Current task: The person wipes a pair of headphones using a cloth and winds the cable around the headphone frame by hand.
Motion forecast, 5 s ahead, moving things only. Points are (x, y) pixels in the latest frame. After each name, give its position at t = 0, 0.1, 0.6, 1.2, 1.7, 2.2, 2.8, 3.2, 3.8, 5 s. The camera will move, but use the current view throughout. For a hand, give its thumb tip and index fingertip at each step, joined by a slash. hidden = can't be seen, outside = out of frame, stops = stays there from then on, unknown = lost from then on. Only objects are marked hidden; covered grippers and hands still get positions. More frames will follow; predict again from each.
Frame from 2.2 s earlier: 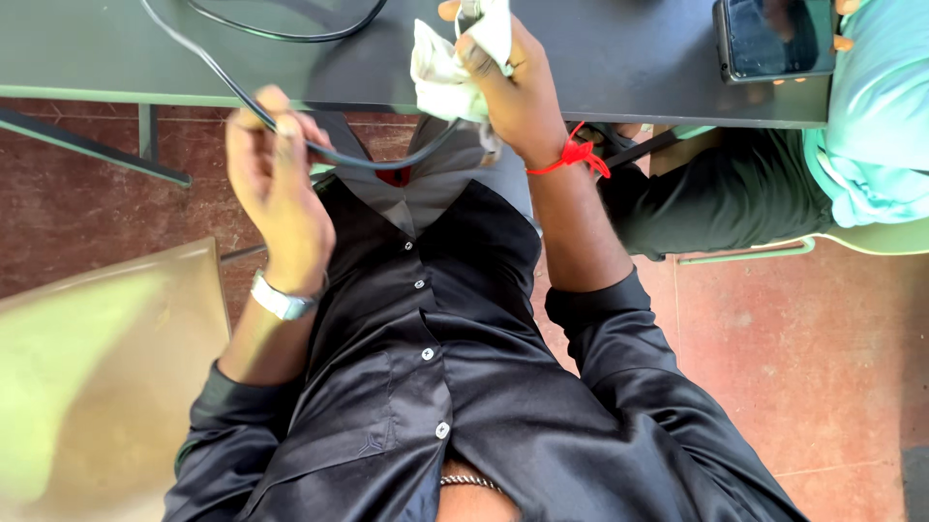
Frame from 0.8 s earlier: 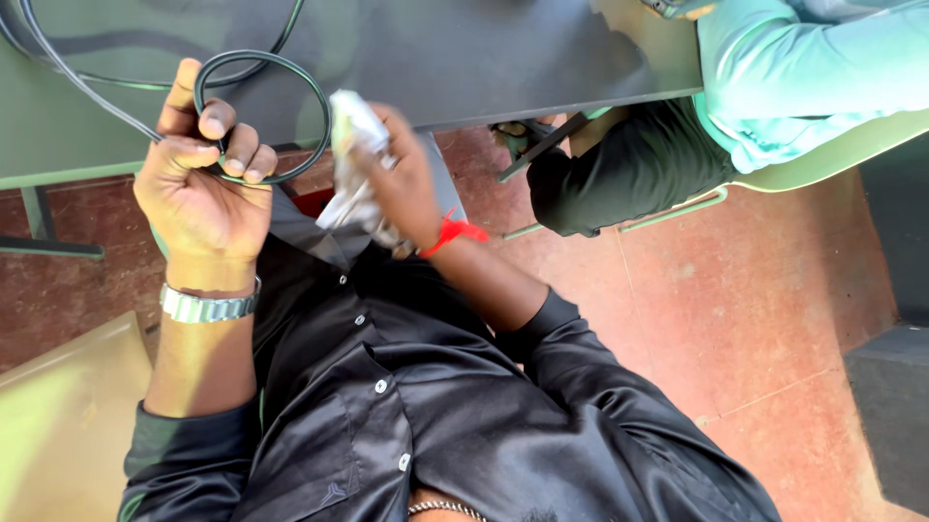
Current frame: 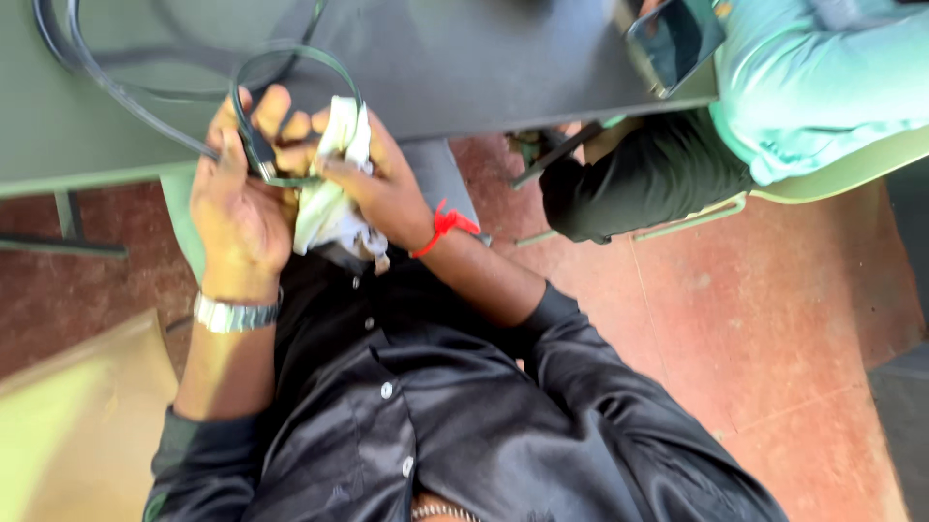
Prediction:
black HDMI cable: (254, 116) (248, 109) (264, 94) (305, 108) (294, 92) (252, 105) (238, 99) (242, 104) (256, 109) (264, 144)
stained white cloth: (337, 196) (331, 187) (372, 190) (407, 201) (409, 184) (401, 114) (284, 171) (284, 197) (328, 198) (324, 124)
left hand: (219, 133)/(238, 98) (212, 128)/(234, 93) (205, 107)/(246, 110) (312, 176)/(329, 159) (284, 133)/(302, 165) (263, 129)/(280, 143) (110, 121)/(259, 131) (119, 116)/(269, 115) (149, 90)/(219, 141) (301, 214)/(248, 197)
right hand: (321, 161)/(317, 116) (323, 161)/(315, 118) (368, 166)/(357, 132) (413, 166)/(407, 130) (406, 145)/(411, 102) (400, 85)/(403, 55) (289, 194)/(262, 142) (294, 208)/(264, 178) (328, 209)/(304, 189) (301, 115)/(300, 86)

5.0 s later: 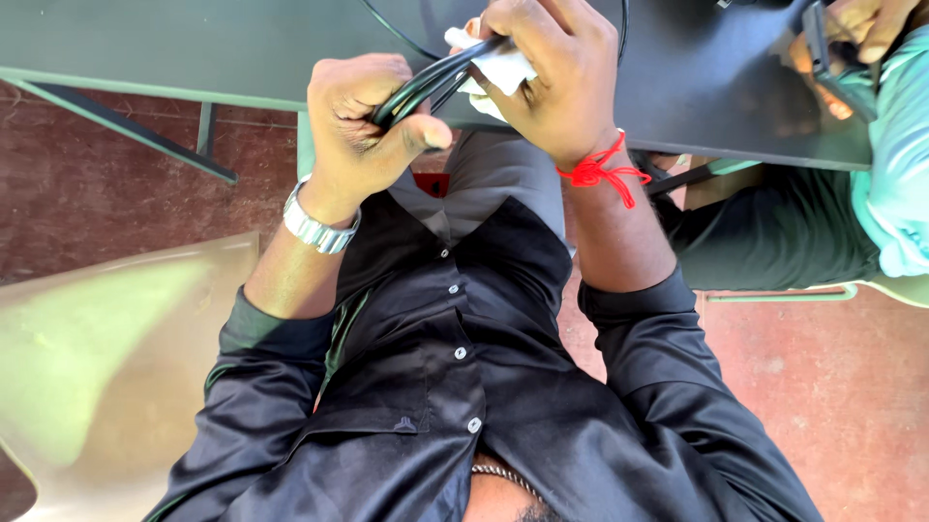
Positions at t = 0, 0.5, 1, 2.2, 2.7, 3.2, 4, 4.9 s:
black HDMI cable: (436, 75) (422, 59) (404, 59) (453, 62) (435, 76) (442, 82) (444, 86) (469, 86)
stained white cloth: (491, 70) (504, 82) (461, 125) (471, 105) (518, 62) (460, 183) (485, 118) (507, 115)
left hand: (454, 144)/(402, 124) (344, 63)/(383, 115) (278, 34)/(326, 106) (386, 40)/(402, 71) (384, 59)/(402, 87) (321, 39)/(371, 51) (389, 13)/(407, 52) (500, 118)/(461, 59)
right hand: (471, 58)/(486, 28) (516, 43)/(509, 18) (452, 91)/(445, 57) (465, 87)/(528, 16) (586, 11)/outside (482, 114)/(482, 72) (492, 71)/(482, 36) (512, 76)/(493, 56)

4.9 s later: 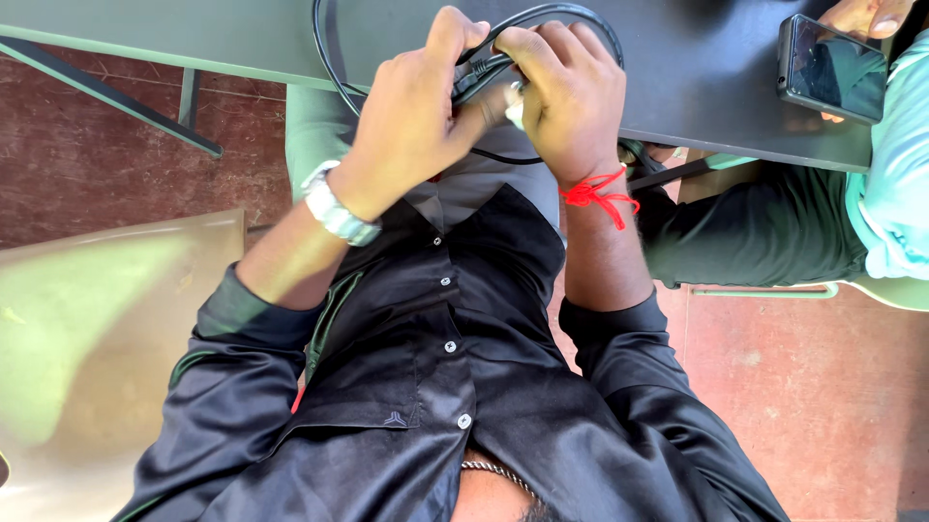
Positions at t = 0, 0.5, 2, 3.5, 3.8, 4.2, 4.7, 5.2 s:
black HDMI cable: (479, 73) (478, 73) (414, 66) (472, 68) (441, 96) (430, 111) (408, 90) (433, 144)
stained white cloth: (515, 106) (553, 89) (478, 186) (516, 154) (501, 159) (496, 188) (478, 154) (464, 147)
left hand: (510, 108)/(472, 44) (479, 90)/(450, 50) (311, 10)/(344, 95) (410, 48)/(473, 61) (465, 90)/(438, 13) (415, 73)/(393, 79) (431, 84)/(375, 38) (438, 167)/(421, 149)
right hand: (523, 66)/(505, 43) (517, 83)/(566, 39) (508, 122)/(459, 119) (541, 84)/(522, 86) (488, 111)/(487, 100) (468, 159)/(464, 142) (469, 132)/(471, 94) (462, 159)/(460, 115)

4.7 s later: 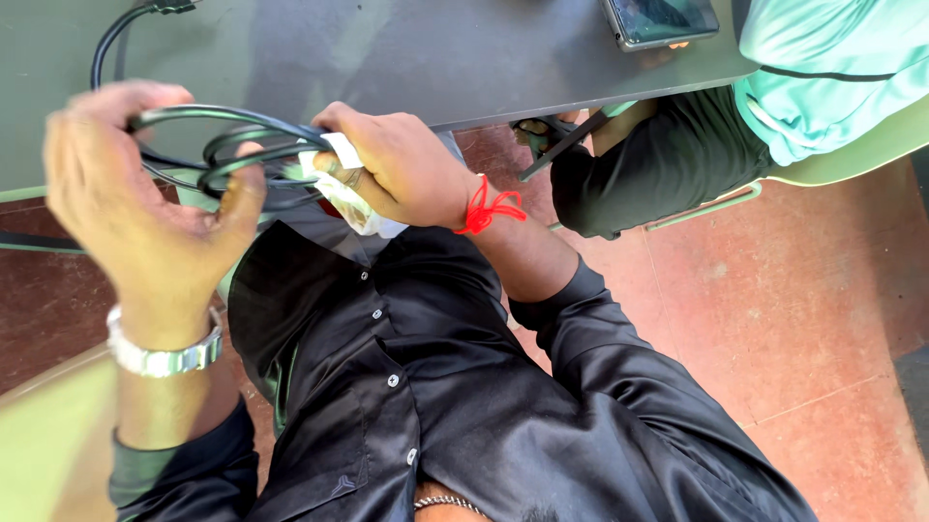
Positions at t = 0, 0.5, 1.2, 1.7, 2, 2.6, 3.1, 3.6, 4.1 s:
black HDMI cable: (239, 152) (291, 196) (291, 166) (259, 134) (265, 122) (305, 92) (292, 114) (279, 148) (275, 147)
stained white cloth: (348, 188) (328, 188) (412, 144) (439, 158) (394, 198) (340, 220) (369, 222) (365, 227) (350, 202)
left hand: (255, 142)/(174, 114) (303, 217)/(279, 206) (225, 111)/(239, 188) (39, 113)/(134, 151) (14, 129)/(144, 170) (235, 158)/(288, 155) (273, 127)/(244, 60) (214, 102)/(221, 146) (217, 121)/(216, 150)
right hand: (330, 170)/(317, 132) (331, 199)/(309, 159) (413, 122)/(399, 72) (394, 113)/(378, 87) (370, 166)/(345, 119) (347, 149)/(332, 127) (350, 161)/(342, 159) (320, 198)/(302, 164) (306, 167)/(296, 110)

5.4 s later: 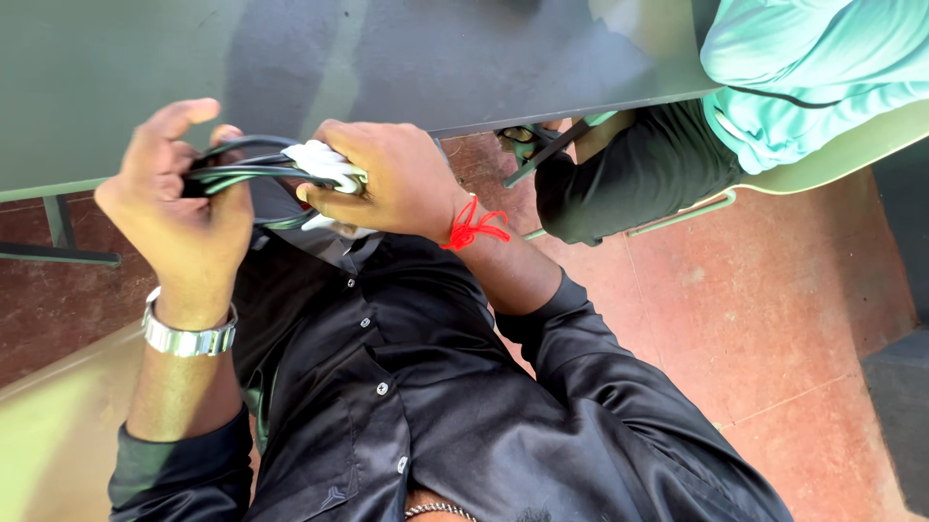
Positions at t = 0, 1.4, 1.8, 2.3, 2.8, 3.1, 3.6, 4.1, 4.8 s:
black HDMI cable: (261, 177) (256, 182) (276, 191) (312, 218) (325, 228) (333, 226) (278, 215) (267, 215) (295, 204)
stained white cloth: (328, 177) (337, 260) (363, 255) (392, 228) (387, 246) (383, 246) (361, 223) (339, 204) (336, 190)
left hand: (228, 136)/(209, 110) (287, 126)/(319, 122) (303, 163)/(216, 103) (325, 201)/(277, 172) (363, 227)/(340, 168) (350, 219)/(311, 170) (283, 203)/(238, 169) (266, 189)/(213, 198) (308, 193)/(261, 159)
right hand: (306, 195)/(317, 156) (330, 244)/(300, 232) (345, 254)/(327, 229) (363, 215)/(351, 207) (342, 222)/(341, 225) (345, 248)/(325, 221) (335, 226)/(308, 169) (325, 207)/(313, 162) (340, 187)/(298, 145)

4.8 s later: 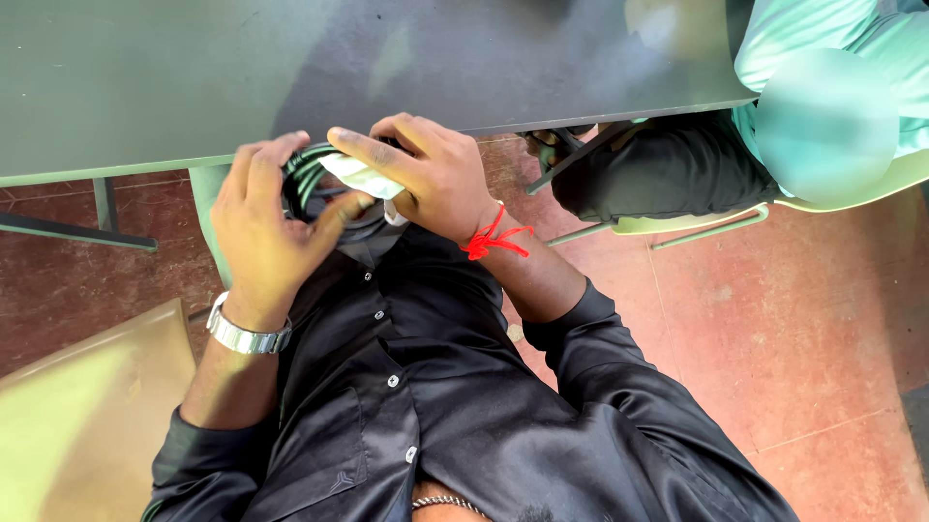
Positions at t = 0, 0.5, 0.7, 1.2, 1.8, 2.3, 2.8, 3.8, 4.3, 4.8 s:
black HDMI cable: (327, 188) (343, 194) (332, 196) (326, 205) (326, 194) hidden hidden outside stops
stained white cloth: (366, 178) (366, 161) (373, 163) (393, 179) (386, 178) (597, 2) (557, 52) (461, 172) (462, 163) (448, 158)
left hand: (338, 179)/(297, 143) (329, 172)/(308, 144) (335, 170)/(322, 154) (338, 226)/(350, 164) (306, 142)/(327, 119) (313, 64)/(330, 41) (261, 108)/(264, 81) unknown
right hand: (369, 176)/(333, 131) (382, 162)/(351, 115) (384, 172)/(354, 121) (391, 171)/(365, 131) (374, 174)/(343, 101) outside unknown

